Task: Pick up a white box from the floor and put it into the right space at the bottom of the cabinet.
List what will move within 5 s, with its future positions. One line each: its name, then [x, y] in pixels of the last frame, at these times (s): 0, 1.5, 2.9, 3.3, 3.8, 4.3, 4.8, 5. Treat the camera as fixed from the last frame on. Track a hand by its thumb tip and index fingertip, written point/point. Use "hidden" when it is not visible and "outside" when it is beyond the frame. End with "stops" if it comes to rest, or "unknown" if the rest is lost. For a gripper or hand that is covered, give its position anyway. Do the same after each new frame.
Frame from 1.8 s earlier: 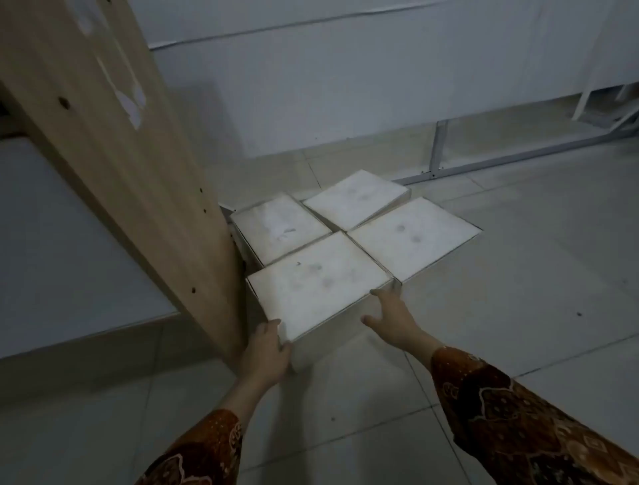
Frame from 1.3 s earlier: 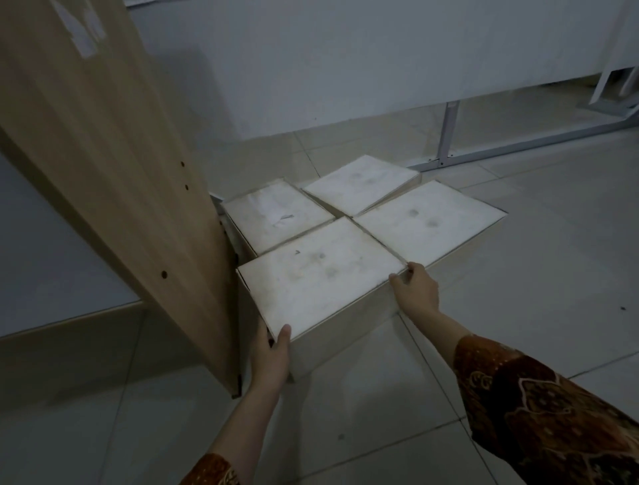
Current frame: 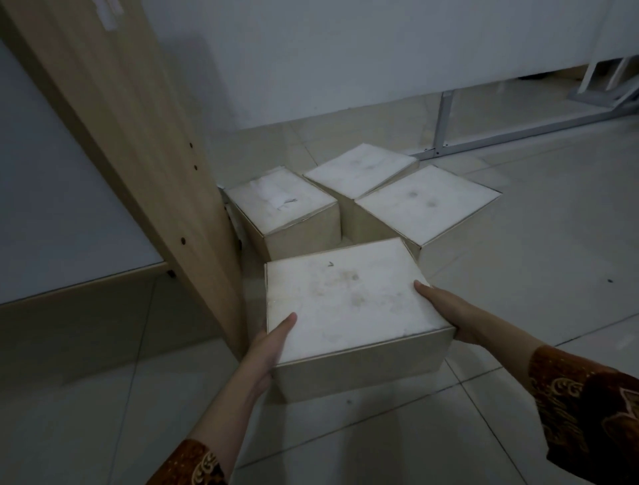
white box with small dark mark: [354, 310] outside [100, 403] [95, 389] [105, 399] [144, 367] [161, 326] [163, 315]
left hand: [298, 317]/[295, 319] outside [16, 404]/outside [52, 421]/[24, 396] [50, 469]/[46, 405] [102, 447]/[111, 394] [122, 381]/[136, 337] [128, 367]/[139, 323]
right hand: [413, 282]/[406, 294] outside/[110, 468] [120, 419]/[202, 381] [148, 361]/[188, 332] outside/[78, 452] [193, 419]/[137, 392] [202, 365]/[156, 336] [195, 361]/[162, 324]

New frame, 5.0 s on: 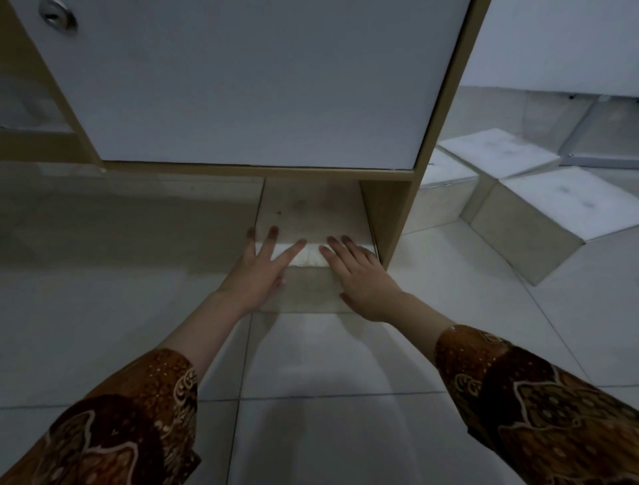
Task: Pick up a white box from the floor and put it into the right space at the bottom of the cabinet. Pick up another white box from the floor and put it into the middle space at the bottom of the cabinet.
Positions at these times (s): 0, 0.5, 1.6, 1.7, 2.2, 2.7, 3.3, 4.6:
white box with two smudges: [569, 215] [569, 215] [569, 215] [567, 214] [553, 244] [533, 266] [527, 276] [242, 319]
left hand: [279, 272]/[299, 235] [290, 300]/[291, 248] [541, 260]/[533, 257] [540, 254]/[534, 253] [541, 224]/[496, 229] [536, 235]/[497, 232] [519, 239]/[494, 246] [63, 293]/[90, 336]
right hand: [343, 286]/[325, 241] [349, 315]/[339, 267] [570, 250]/[586, 218] [571, 250]/[579, 223] [557, 280]/[551, 267] [616, 242]/[634, 244] outside/[637, 265] [356, 297]/[374, 283]

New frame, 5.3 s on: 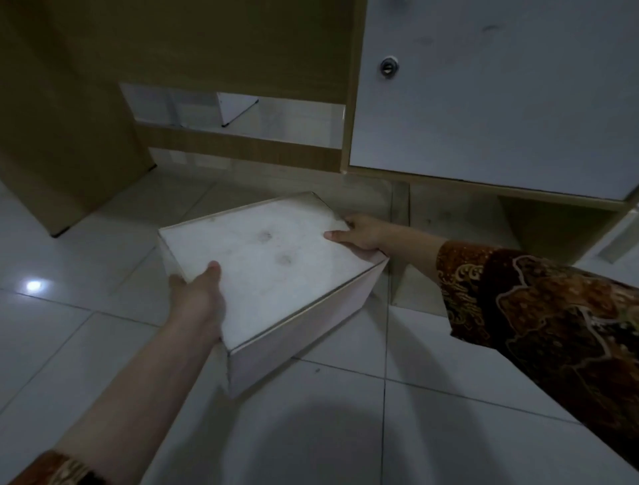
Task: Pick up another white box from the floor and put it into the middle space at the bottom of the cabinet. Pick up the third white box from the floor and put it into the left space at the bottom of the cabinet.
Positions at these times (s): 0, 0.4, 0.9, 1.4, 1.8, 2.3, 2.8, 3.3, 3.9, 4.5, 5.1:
white box with two smudges: [275, 278] [301, 266] [328, 255] [347, 243] [354, 230] [337, 232] stops
white box with torn patch: [617, 210] [617, 210] [617, 210] [617, 210] [617, 210] [617, 210] [617, 210] [617, 210] [598, 197] [628, 243] [636, 277]
left hand: [216, 262]/[197, 268] [267, 269]/[235, 290] [308, 273]/[247, 266] [326, 282]/[327, 251] [336, 254]/[338, 228] [365, 285]/[361, 247] outside [636, 270]/[625, 248] [573, 246]/[567, 214] [574, 222]/[534, 210] [591, 267]/[554, 261]
right hand: [321, 232]/[336, 228] [345, 223]/[341, 212] [331, 282]/[336, 256] [369, 288]/[364, 268] [365, 272]/[372, 234] [397, 306]/[391, 255] [626, 327]/[602, 311] outside [608, 246]/[605, 216] [638, 254]/outside outside

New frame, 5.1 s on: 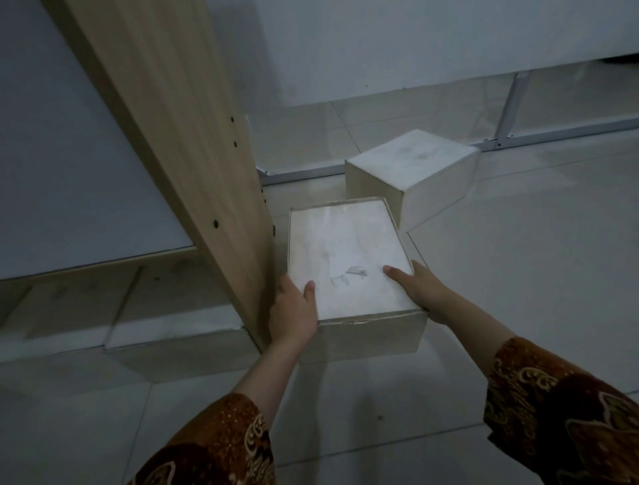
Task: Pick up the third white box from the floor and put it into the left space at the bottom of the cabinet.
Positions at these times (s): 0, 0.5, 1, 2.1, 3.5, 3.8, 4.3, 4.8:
white box with torn patch: [351, 272] [351, 324] [358, 423] hidden outside outside outside outside
left hand: [308, 278]/[288, 278] [315, 323]/[283, 322] [316, 380]/[310, 372] outside outside outside outside outside
right hand: [383, 265]/[388, 266] [381, 303]/[396, 302] [410, 364]/[412, 364] outside outside outside outside outside

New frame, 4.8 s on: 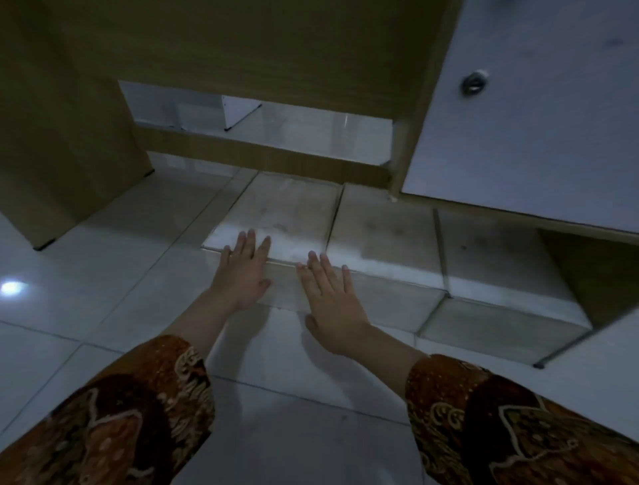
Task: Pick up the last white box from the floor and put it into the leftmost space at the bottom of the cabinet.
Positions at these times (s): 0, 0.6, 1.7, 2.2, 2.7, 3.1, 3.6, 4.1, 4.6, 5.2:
left hand: [269, 275]/[267, 232] [623, 334]/[632, 292] outside outside outside/[625, 251] outside outside/[638, 260] outside outside outside
right hand: [308, 308]/[302, 259] outside/[618, 339] outside outside outside outside outside outside outside outside

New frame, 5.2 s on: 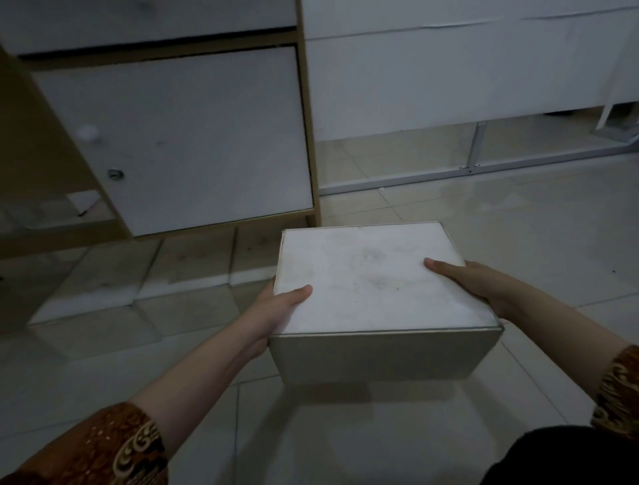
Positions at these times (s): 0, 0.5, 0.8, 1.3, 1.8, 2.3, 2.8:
white box with faint stains: [379, 292] [206, 323] [64, 369] outside outside outside outside
left hand: [311, 290]/[307, 280] [124, 336]/[137, 320] outside outside outside outside outside
right hand: [425, 261]/[426, 274] [252, 278]/[268, 286] [131, 317]/[148, 321] outside outside outside outside

